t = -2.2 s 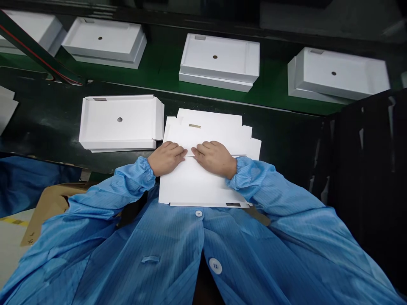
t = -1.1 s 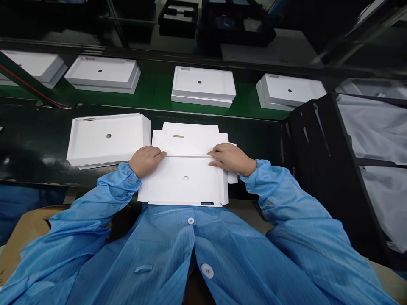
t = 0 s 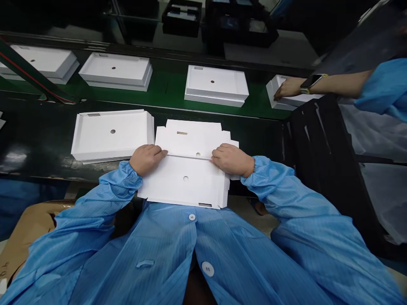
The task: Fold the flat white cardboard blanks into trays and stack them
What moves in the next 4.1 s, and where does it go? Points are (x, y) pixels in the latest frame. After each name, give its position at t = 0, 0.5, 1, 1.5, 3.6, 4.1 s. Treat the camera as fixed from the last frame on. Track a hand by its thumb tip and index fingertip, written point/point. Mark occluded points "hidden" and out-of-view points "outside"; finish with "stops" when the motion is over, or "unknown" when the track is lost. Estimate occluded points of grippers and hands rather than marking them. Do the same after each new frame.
white cardboard tray blank: (186, 178) (182, 175) (185, 177) (185, 176) (189, 163) (191, 170)
left hand: (160, 154)/(167, 152) (154, 152)/(160, 150) (153, 157)/(161, 154) (155, 154)/(162, 154) (170, 134)/(171, 126) (177, 151)/(174, 151)
right hand: (211, 160)/(216, 161) (212, 157)/(213, 156) (212, 154)/(216, 156) (214, 156)/(219, 158) (201, 135)/(203, 131) (201, 153)/(205, 149)

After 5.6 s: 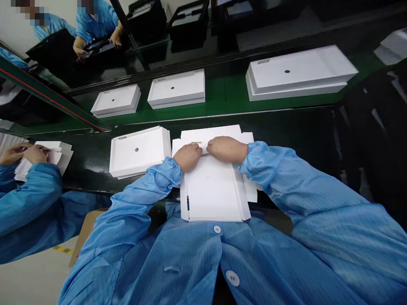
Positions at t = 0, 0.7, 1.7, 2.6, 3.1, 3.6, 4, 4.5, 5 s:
white cardboard tray blank: (209, 178) (208, 180) (207, 178) (191, 148) (140, 150) (137, 151) (135, 150) (137, 148) (135, 147)
white cardboard tray blank: (213, 138) (213, 138) (213, 138) (213, 138) (213, 138) (213, 138) (213, 138) (209, 152) (213, 153)
left hand: (196, 154)/(198, 154) (198, 151)/(196, 139) (193, 147)/(195, 144) (167, 174)/(157, 159) (111, 158)/(113, 155) (114, 154)/(109, 150) (134, 155)/(130, 148) (152, 156)/(150, 147) (193, 142)/(194, 137)
right hand: (215, 150)/(213, 154) (209, 149)/(211, 143) (213, 147)/(212, 143) (236, 124)/(231, 123) (217, 161)/(209, 156) (242, 158)/(237, 157) (235, 162)/(232, 159) (234, 161)/(230, 158) (230, 150)/(231, 141)

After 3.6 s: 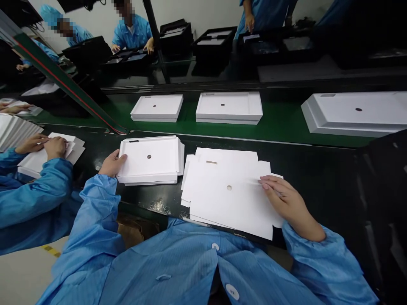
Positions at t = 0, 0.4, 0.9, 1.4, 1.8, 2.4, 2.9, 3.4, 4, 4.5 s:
left hand: (128, 156)/(123, 152) (147, 160)/(144, 153) (165, 166)/(164, 155) (210, 159)/(211, 154) (209, 158)/(209, 153) (209, 163)/(211, 160) (214, 181)/(210, 169) (218, 171)/(225, 162) (224, 173)/(227, 173) (225, 168)/(230, 162)
right hand: (264, 187)/(257, 183) (253, 188)/(248, 184) (252, 187)/(247, 182) (248, 175)/(249, 164) (248, 166)/(249, 157) (252, 169)/(249, 169) (242, 196)/(243, 176) (237, 184)/(239, 173) (242, 177)/(240, 177) (240, 167)/(238, 162)

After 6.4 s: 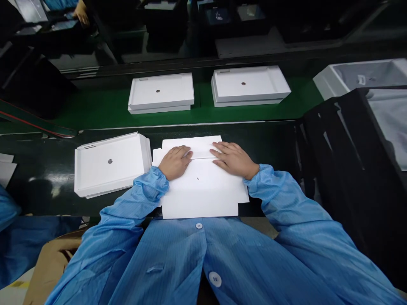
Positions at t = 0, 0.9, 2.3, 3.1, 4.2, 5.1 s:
left hand: (189, 160)/(194, 154) (189, 160)/(194, 154) (175, 167)/(170, 158) (170, 163)/(172, 157) (166, 164)/(170, 161) (157, 167)/(167, 165)
right hand: (215, 161)/(210, 151) (222, 163)/(222, 148) (181, 171)/(178, 157) (179, 164)/(179, 157) (182, 164)/(185, 161) (208, 160)/(208, 160)

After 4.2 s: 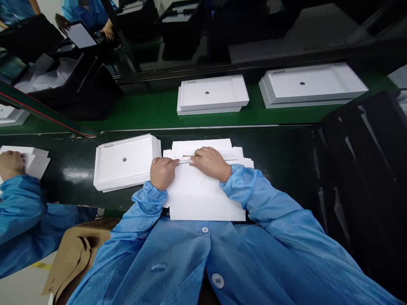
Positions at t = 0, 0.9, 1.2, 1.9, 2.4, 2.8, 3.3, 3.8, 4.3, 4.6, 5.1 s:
white cardboard tray blank: (204, 182) (201, 184) (201, 182) (203, 181) (203, 183) (203, 184) (203, 183) (215, 180) (224, 183) (215, 171) (202, 183)
left hand: (175, 163)/(179, 161) (167, 166)/(176, 164) (184, 162)/(182, 162) (201, 160)/(205, 163) (202, 162)/(207, 161) (194, 168)/(199, 161) (184, 167)/(184, 160) (173, 187)/(170, 172) (180, 185)/(179, 168) (177, 149)/(173, 127) (181, 153)/(183, 143)
right hand: (190, 164)/(193, 161) (217, 162)/(216, 162) (221, 159)/(219, 162) (230, 161)/(228, 163) (229, 164)/(228, 161) (216, 167)/(216, 161) (210, 162)/(212, 167) (231, 157)/(227, 162) (240, 161)/(239, 161) (243, 164)/(242, 150) (220, 154)/(218, 146)

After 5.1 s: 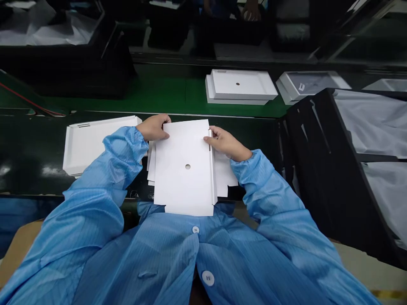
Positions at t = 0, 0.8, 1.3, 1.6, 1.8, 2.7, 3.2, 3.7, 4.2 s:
white cardboard tray blank: (188, 167) (183, 173) stops
left hand: (167, 137)/(170, 128) (171, 150)/(170, 149) (178, 154)/(170, 151) (181, 152)/(177, 144) (180, 153)/(177, 145) (172, 145)/(175, 145) (177, 146)/(178, 146) (179, 156)/(180, 148) (178, 152)/(178, 148)
right hand: (205, 138)/(204, 131) (195, 149)/(191, 142) (182, 154)/(186, 144) (185, 153)/(185, 144) (184, 152)/(184, 145) (186, 143)/(185, 145) (184, 146)/(185, 145) (188, 157)/(187, 146) (191, 149)/(186, 144)

